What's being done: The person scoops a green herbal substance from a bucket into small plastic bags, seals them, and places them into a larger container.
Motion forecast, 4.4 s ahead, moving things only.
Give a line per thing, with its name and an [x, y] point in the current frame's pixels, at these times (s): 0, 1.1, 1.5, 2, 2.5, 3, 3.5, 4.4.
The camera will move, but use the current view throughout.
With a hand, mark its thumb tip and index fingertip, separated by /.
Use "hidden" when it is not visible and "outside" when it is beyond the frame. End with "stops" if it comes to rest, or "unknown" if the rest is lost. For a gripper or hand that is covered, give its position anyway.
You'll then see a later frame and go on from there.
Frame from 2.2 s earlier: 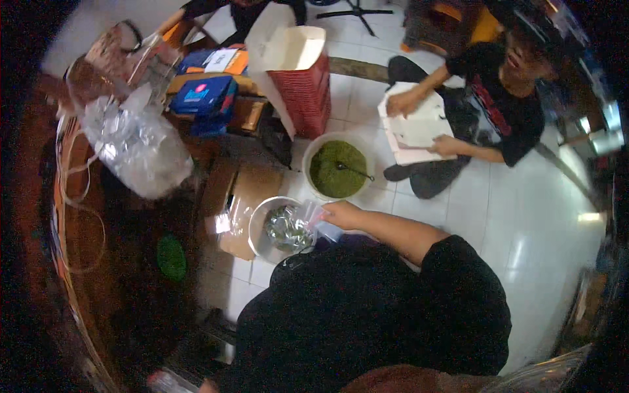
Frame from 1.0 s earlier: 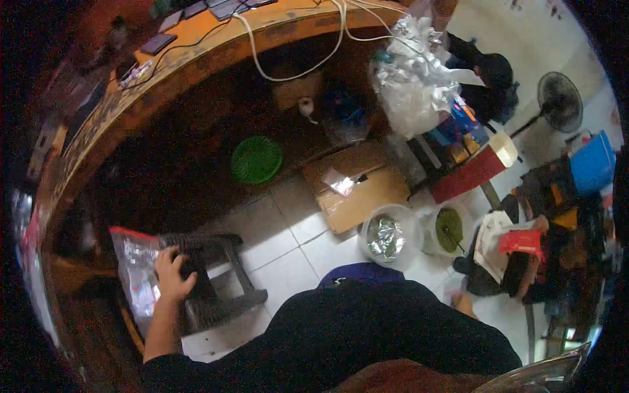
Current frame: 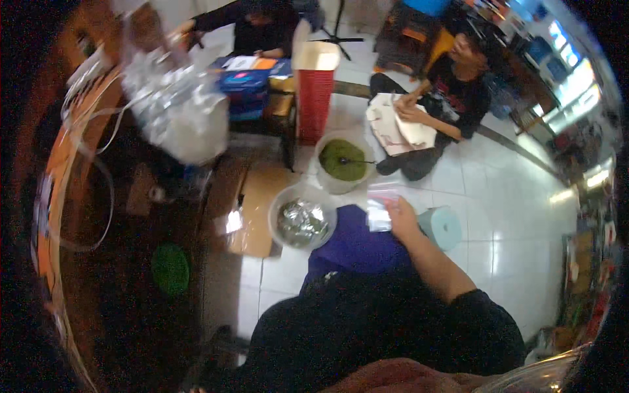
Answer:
stack of small clear zip bags: [381, 208] [346, 251] [216, 141] [365, 217] [308, 277] [202, 367] [195, 368] [315, 372]
left hand: [214, 385]/[200, 382] outside outside outside [242, 391]/outside [211, 372]/[212, 350] [183, 361]/[190, 337] [337, 391]/[330, 348]
right hand: [385, 201]/[387, 199] [350, 246]/[344, 242] [233, 134]/[220, 128] [366, 216]/[371, 213] [364, 264]/[367, 259] [203, 363]/[200, 354] outside/[191, 372] [308, 384]/[289, 379]

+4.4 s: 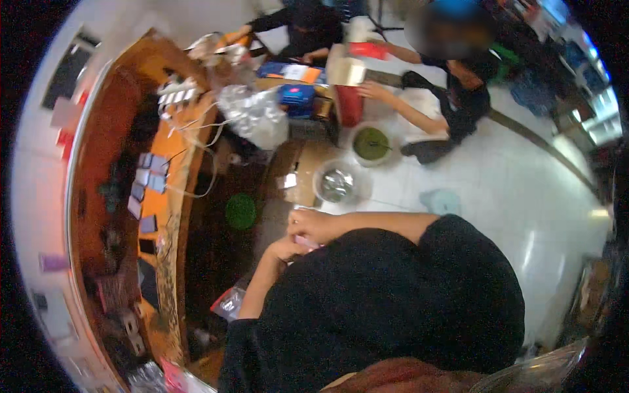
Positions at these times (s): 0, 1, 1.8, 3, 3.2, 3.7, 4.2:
stack of small clear zip bags: [306, 242] hidden hidden [348, 259] [314, 258] [333, 252] [344, 247]
left hand: [312, 254]/[317, 240] [314, 314]/[314, 318] [356, 271]/[361, 271] [351, 258]/[349, 261] [320, 257]/[317, 259] [336, 253]/[332, 254] [343, 242]/[342, 240]
right hand: [301, 242]/[295, 239] [404, 243]/[409, 248] [420, 188]/[424, 185] [332, 211]/[331, 212] [313, 213]/[311, 213] [324, 216]/[323, 215] [349, 240]/[340, 241]

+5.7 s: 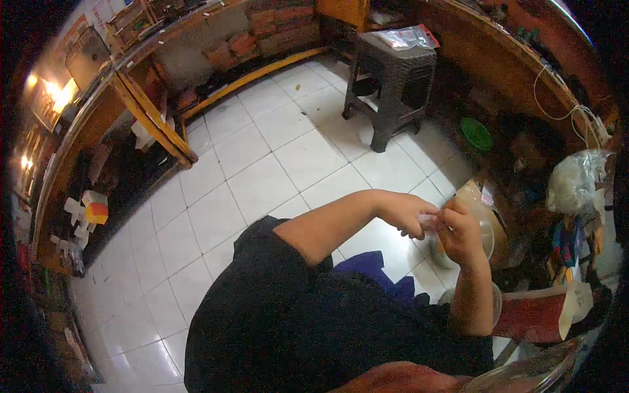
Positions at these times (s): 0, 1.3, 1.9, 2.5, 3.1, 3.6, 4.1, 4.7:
stack of small clear zip bags: [429, 222] [421, 197] [409, 213] [426, 214] [475, 228] [482, 242] [477, 240] [487, 215]
left hand: [419, 240]/[431, 231] [429, 210]/[432, 197] [412, 234]/[403, 225] [429, 233]/[423, 225] [471, 243]/[471, 238] [473, 261]/[473, 254] [473, 261]/[471, 254] [486, 234]/[480, 230]
right hand: [438, 221]/[441, 221] [446, 216]/[453, 220] [474, 275]/[485, 241] unknown

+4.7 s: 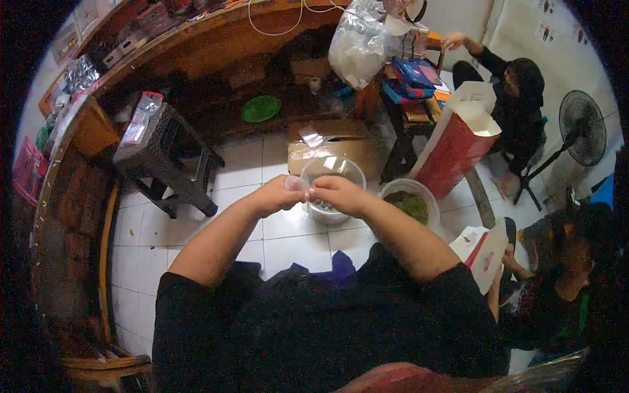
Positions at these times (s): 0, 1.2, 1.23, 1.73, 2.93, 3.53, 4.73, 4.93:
stack of small clear zip bags: [295, 184] [295, 192] [296, 195] [283, 201] [288, 204] [287, 205] [287, 206] [280, 203]
left hand: [311, 196]/[306, 197] [302, 200]/[299, 200] [301, 202]/[298, 202] [283, 206]/[279, 206] [293, 212]/[291, 209] [296, 214]/[292, 211] [289, 215]/[283, 211] [287, 211]/[283, 209]
right hand: [309, 194]/[309, 199] [304, 197]/[306, 204] [303, 199]/[305, 205] [296, 208]/[303, 210] [291, 220]/[286, 194] [293, 206]/[304, 194] [299, 224]/[291, 210] [303, 219]/[299, 211]

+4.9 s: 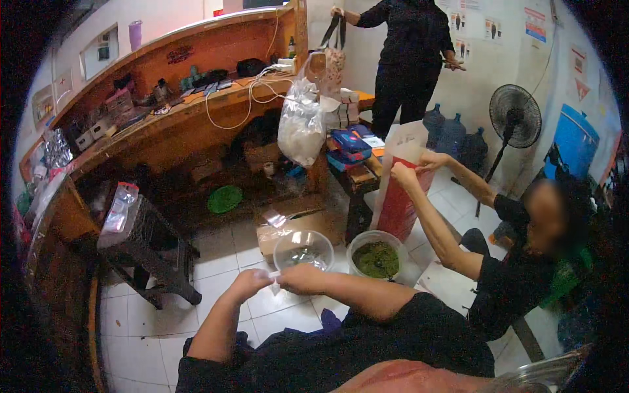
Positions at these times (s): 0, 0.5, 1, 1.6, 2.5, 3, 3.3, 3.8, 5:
stack of small clear zip bags: [263, 277] [293, 295] [254, 276] [260, 290] [278, 289] [279, 272] [276, 269] hidden [256, 329]
single small clear zip bag: hidden [266, 258] [275, 279] [277, 296] [299, 309] [302, 293] [300, 280] [308, 281] [301, 281]
left hand: [271, 283]/[266, 283] [307, 303]/[309, 301] [271, 281]/[261, 281] [276, 309]/[270, 279] [292, 307]/[296, 279] [287, 291]/[292, 281] [283, 279]/[284, 272] [267, 345]/[255, 347] [269, 333]/[257, 330]
right hand: [287, 287]/[281, 281] [270, 267]/[275, 265] [288, 281]/[290, 275] [279, 297]/[279, 293] [306, 301]/[307, 296] [308, 282]/[304, 280] [306, 276]/[305, 274] [313, 278]/[316, 276] [306, 284]/[305, 282]

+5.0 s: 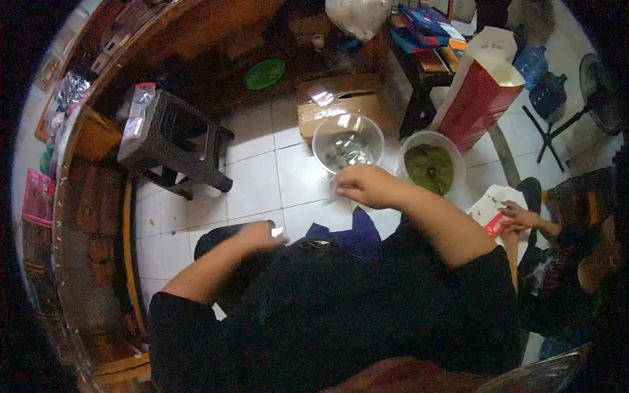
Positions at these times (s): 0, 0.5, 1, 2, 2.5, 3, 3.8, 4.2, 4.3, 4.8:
stack of small clear zip bags: [277, 233] [291, 171] [288, 174] [306, 186] [302, 185] [299, 186] [261, 150] [257, 155] [261, 155] [271, 156]
single small clear zip bag: [333, 188] [304, 173] [299, 169] hidden hidden hidden [275, 156] [271, 158] [276, 158] [283, 162]
clear plastic tub of filled packets: [348, 145] [348, 145] [348, 145] [348, 145] [348, 145] [348, 145] [343, 146] [346, 162] [351, 172] [358, 185]
left hand: [290, 241]/[278, 233] [303, 192]/[307, 159] [300, 186]/[294, 157] [317, 205]/[317, 180] [313, 199]/[311, 178] [310, 201]/[310, 176] [281, 160]/[273, 143] [279, 163]/[270, 146] [280, 165]/[272, 148] [288, 166]/[282, 150]
right hand: [339, 193]/[338, 189] [311, 188]/[308, 179] [300, 187]/[296, 177] [312, 217]/[313, 201] [308, 214]/[315, 203] [303, 213]/[316, 202] [345, 187]/[349, 173] [349, 205]/[353, 196] [354, 214]/[356, 207] [411, 185]/[415, 183]

